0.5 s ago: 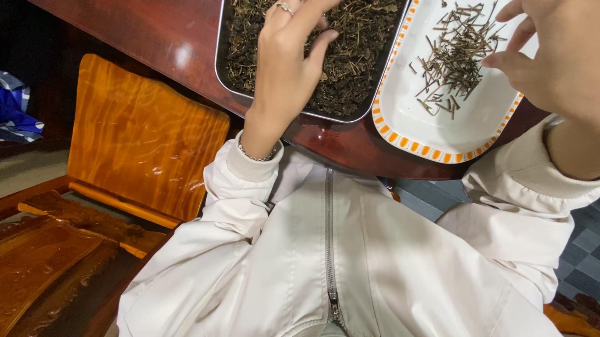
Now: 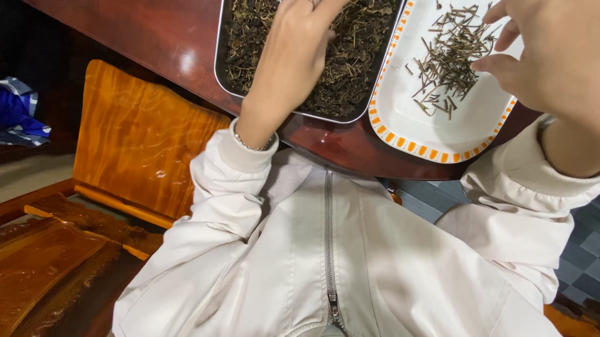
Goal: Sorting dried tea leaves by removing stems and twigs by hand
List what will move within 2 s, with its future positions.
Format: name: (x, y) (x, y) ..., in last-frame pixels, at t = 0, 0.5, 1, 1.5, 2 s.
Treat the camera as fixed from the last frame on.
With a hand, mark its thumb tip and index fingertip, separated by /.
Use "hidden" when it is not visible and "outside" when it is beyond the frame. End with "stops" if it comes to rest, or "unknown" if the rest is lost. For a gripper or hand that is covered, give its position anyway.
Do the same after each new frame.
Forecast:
left hand: (323, 30)/outside (364, 51)/outside outside (292, 18)/(306, 17) (300, 24)/(307, 26)
right hand: (476, 63)/(491, 22) (461, 62)/(483, 22) (457, 63)/(474, 20) (345, 61)/(350, 43) (335, 53)/(346, 47)

